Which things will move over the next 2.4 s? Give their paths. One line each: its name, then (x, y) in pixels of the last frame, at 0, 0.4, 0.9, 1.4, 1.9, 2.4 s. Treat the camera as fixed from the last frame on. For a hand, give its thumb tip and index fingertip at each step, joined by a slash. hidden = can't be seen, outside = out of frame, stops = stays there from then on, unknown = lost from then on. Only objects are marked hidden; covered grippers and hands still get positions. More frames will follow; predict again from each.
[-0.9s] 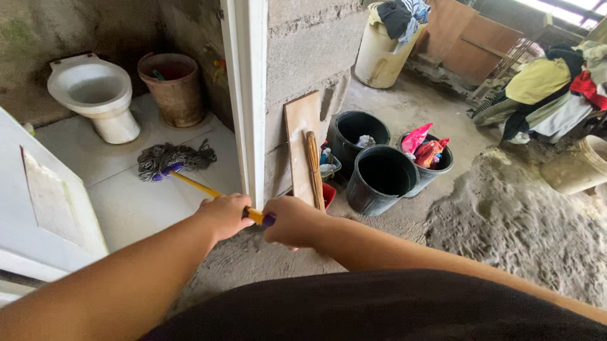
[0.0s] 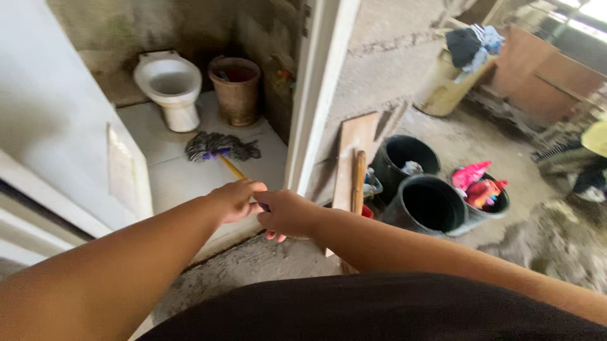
string mop with yellow handle: (229, 165) (227, 181) (205, 197) (182, 179) (150, 177) (163, 174)
left hand: (264, 209)/(265, 197) (298, 211)/(291, 210) (289, 205)/(291, 203) (250, 213)/(239, 214) (222, 183)/(224, 175) (228, 197)/(225, 199)
right hand: (260, 217)/(256, 214) (296, 230)/(283, 222) (280, 212)/(266, 207) (240, 232)/(228, 215) (201, 177)/(195, 178) (217, 219)/(195, 204)

